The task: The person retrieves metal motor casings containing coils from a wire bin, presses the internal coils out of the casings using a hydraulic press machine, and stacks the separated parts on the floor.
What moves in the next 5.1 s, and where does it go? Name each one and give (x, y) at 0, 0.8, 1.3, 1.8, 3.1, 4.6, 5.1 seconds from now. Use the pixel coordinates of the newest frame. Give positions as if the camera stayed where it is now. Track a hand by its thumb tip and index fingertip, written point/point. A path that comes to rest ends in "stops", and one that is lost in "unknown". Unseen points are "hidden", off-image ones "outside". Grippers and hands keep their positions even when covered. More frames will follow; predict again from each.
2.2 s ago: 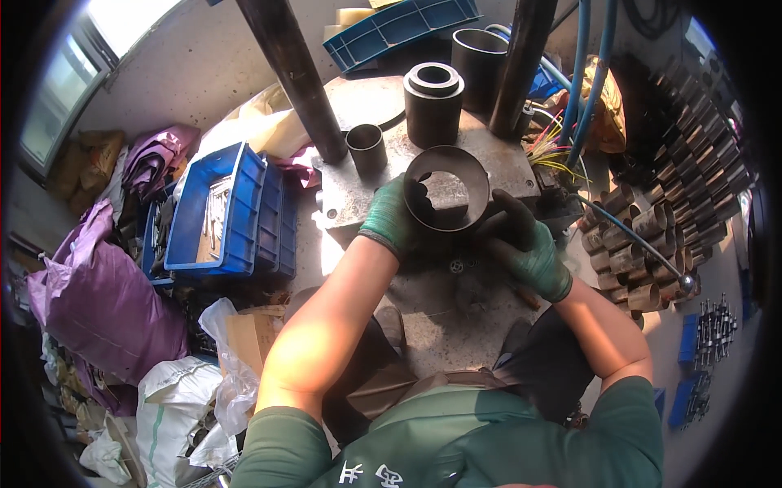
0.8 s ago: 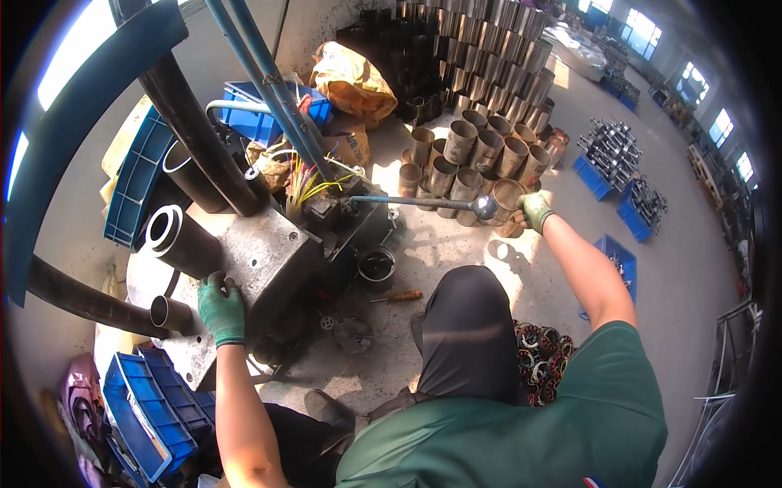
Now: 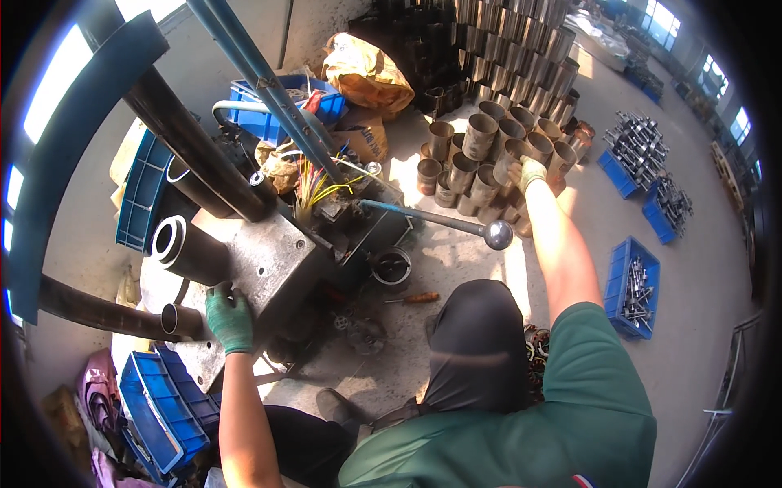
empty metal motor casing: (510, 162) (458, 150) stops
wide thick-walled steel sleeve: (193, 253) (193, 253) (192, 263) (210, 252) (242, 258) (182, 279) (186, 278)
narrow thick-walled steel sleeve: (166, 240) (166, 240) (164, 244) (204, 223) (272, 244) (250, 247) (241, 244)
left hand: (233, 291)/(229, 286) (244, 283)/(238, 277) (190, 280)/(197, 276) (207, 261)/(209, 256) (251, 293)/(229, 270) (185, 283)/(163, 276) (193, 344)/(189, 337)
right hand: (521, 154)/(515, 159) (456, 245)/(454, 234) (200, 269)/(182, 252) (200, 244)/(193, 208) (273, 209)/(270, 212) (271, 236)/(242, 224) (298, 235)/(290, 229)

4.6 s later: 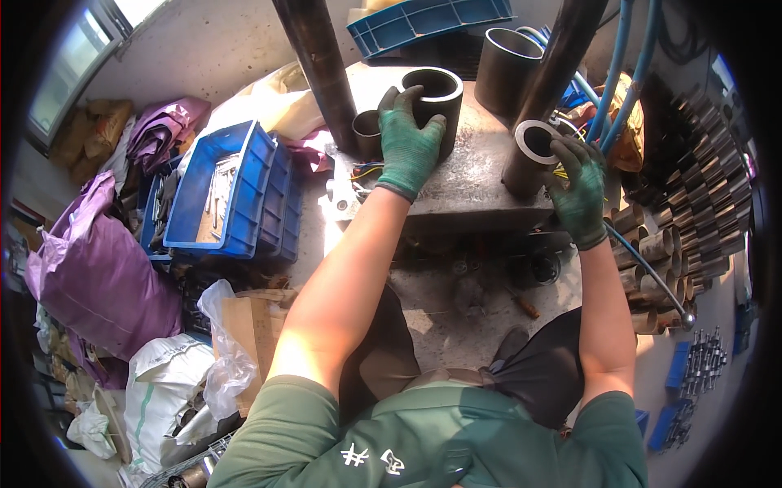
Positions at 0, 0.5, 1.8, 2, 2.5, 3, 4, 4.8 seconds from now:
narrow thick-walled steel sleeve: (530, 159) (518, 148) stops
copper motor coil with wires: (368, 179) (378, 182) (512, 214) (515, 215) (530, 227) (537, 242) (567, 460) (547, 471)
left hand: (437, 118)/(416, 91) (385, 169)/(378, 159) (489, 192)/(507, 197) (497, 195)/(507, 193) (513, 249)/(524, 225) (506, 234)/(537, 226) (410, 144)/(397, 130) (339, 124)/(343, 116)
right hand: (551, 170)/(554, 142) (554, 188)/(547, 177) (545, 220)/(529, 201) (547, 220)/(530, 200) (556, 212)/(532, 199) (546, 243)/(541, 227) (566, 461)/(564, 464) (564, 471)/(559, 475)

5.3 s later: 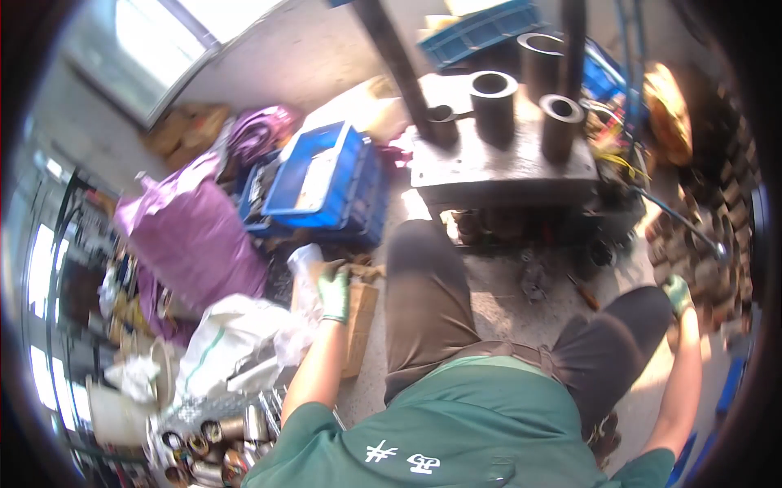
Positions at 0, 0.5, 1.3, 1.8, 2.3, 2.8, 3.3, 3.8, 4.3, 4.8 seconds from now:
motor casing with coil inside: hidden (230, 485) (234, 468) (224, 473) (233, 312) (558, 173) (563, 191) (585, 158) (533, 70) (505, 65)
left hand: (342, 273)/(339, 266) (320, 372)/(315, 368) (243, 474)/(239, 475) (236, 469)/(226, 468) (220, 289)/(225, 292) (536, 178)/(555, 174) (528, 186)/(549, 188) (549, 180)/(545, 161) (573, 246)/(578, 236) (566, 266)/(572, 257)
right hand: (661, 283)/(661, 281) (552, 218)/(551, 220) (575, 229)/(568, 229) (566, 227)/(557, 226) (532, 238)/(510, 210) (557, 201)/(582, 148) (563, 221)/(588, 155) (610, 163)/(618, 136) (538, 75)/(557, 33) (491, 48)/(498, 25)

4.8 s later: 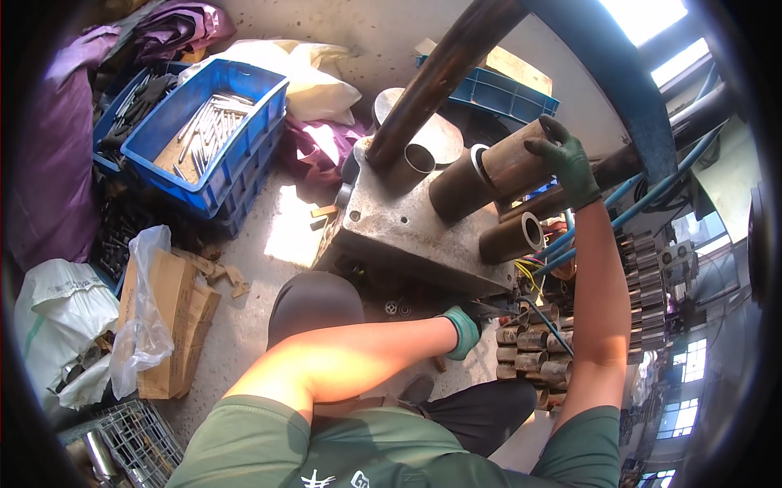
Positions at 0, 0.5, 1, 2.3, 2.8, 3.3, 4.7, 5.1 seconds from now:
narrow thick-walled steel sleeve: (510, 239) (510, 239) (510, 239) (514, 232) (489, 259) (573, 127) (587, 138) (587, 138)
small thin-walled steel tube: (411, 168) (411, 168) (411, 168) (411, 168) (411, 168) (411, 168) (387, 171) (542, 129)
motor casing with coil inside: (518, 159) (509, 149) stops
press lever with ball knob: (549, 326) (549, 326) (549, 326) (566, 342) (581, 307) (576, 305) (571, 340) (574, 348)
left hand: (456, 352)/(460, 343) (453, 371)/(455, 350) (454, 371)/(447, 355) (517, 254)/(506, 203) (495, 265)/(487, 225) (573, 137)/(570, 97) (385, 182)/(374, 162) (528, 122)/(525, 108)
right hand: (529, 142)/(539, 118) (504, 131)/(528, 109) (520, 129)/(538, 107) (587, 371)/(592, 361) (640, 272)/(633, 282) (626, 277)/(627, 280) (589, 366)/(592, 352) (588, 377)/(586, 368)

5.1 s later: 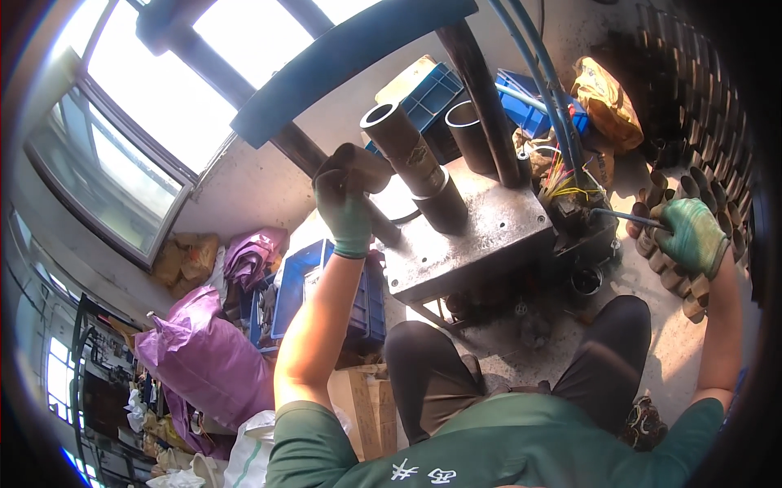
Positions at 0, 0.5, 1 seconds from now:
small thin-walled steel tube: (362, 168) (353, 103) (353, 101)
press lever with ball knob: (631, 217) (621, 215) (620, 247)
left hand: (357, 174)/(350, 171) (370, 104)/(349, 106) (376, 106)/(350, 113)
right hand: (664, 232)/(658, 224) (653, 239)/(655, 238) (641, 314)/(651, 314)

